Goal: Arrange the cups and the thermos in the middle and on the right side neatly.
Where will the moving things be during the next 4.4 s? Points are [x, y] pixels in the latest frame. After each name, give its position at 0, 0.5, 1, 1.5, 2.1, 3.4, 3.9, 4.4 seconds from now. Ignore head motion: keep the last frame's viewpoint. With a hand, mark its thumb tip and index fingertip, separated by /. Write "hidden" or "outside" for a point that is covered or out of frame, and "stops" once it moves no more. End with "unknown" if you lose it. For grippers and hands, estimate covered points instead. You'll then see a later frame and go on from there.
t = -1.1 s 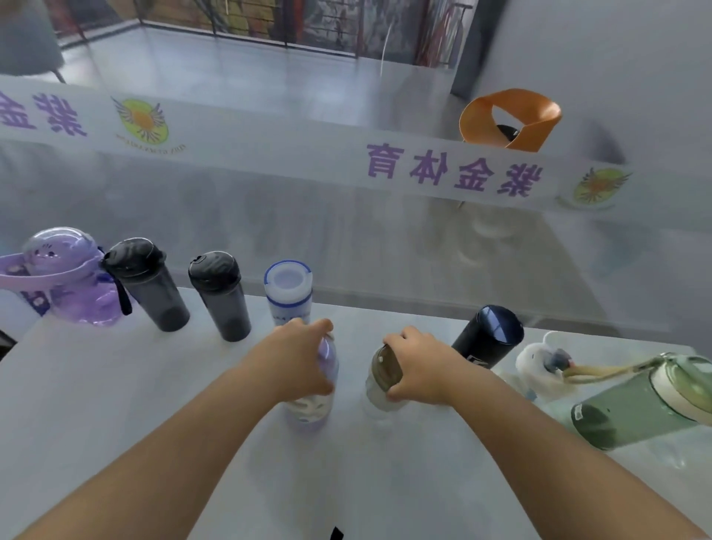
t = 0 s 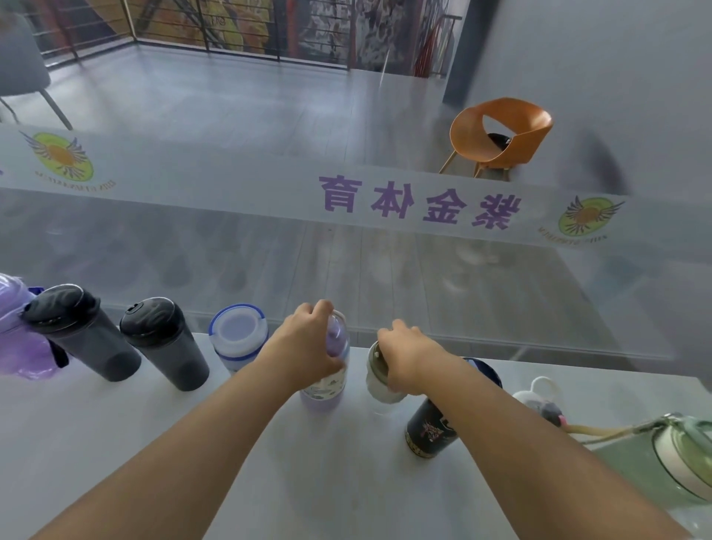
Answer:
glass cup with beige sleeve and lid: [384, 376] [388, 373] [393, 359] stops
black thermos: [441, 421] [441, 421] [441, 421] [441, 421] [461, 421] [488, 381] stops
left hand: [344, 358]/[332, 314] [349, 359]/[336, 312] [352, 356]/[347, 325] [441, 435]/[434, 394] [493, 425]/[491, 357] [521, 376]/[513, 321] [527, 374]/[517, 321] [530, 381]/[520, 322]
right hand: [393, 374]/[386, 345] [392, 378]/[387, 338] [448, 351]/[445, 306] [605, 491]/[606, 438] [609, 438]/[599, 395] [542, 419]/[534, 380] [545, 396]/[534, 367] [545, 415]/[530, 368]

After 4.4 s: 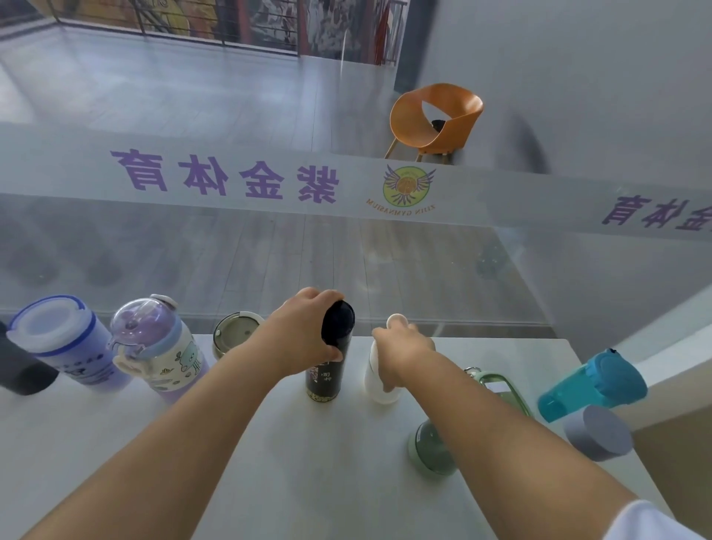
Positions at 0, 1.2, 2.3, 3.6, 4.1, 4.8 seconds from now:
small white bottle with loop: [383, 371] [421, 361] stops
green bottle with strap: [462, 425] [462, 425] [501, 432] [503, 365] [512, 368] [523, 379]
clear bottle with grey cap: [582, 439] [582, 439] [595, 440] [566, 371] [574, 373] [591, 373]
left hand: [346, 352]/[347, 295] [450, 440]/[448, 391] [551, 458]/[534, 374] [539, 366]/[524, 299] [556, 348]/[534, 309] [608, 351]/[583, 322]
right hand: [386, 385]/[383, 342] [571, 437]/[580, 390] [587, 426]/[575, 385] [552, 359]/[545, 325] [559, 367]/[550, 324] [617, 403]/[605, 353]

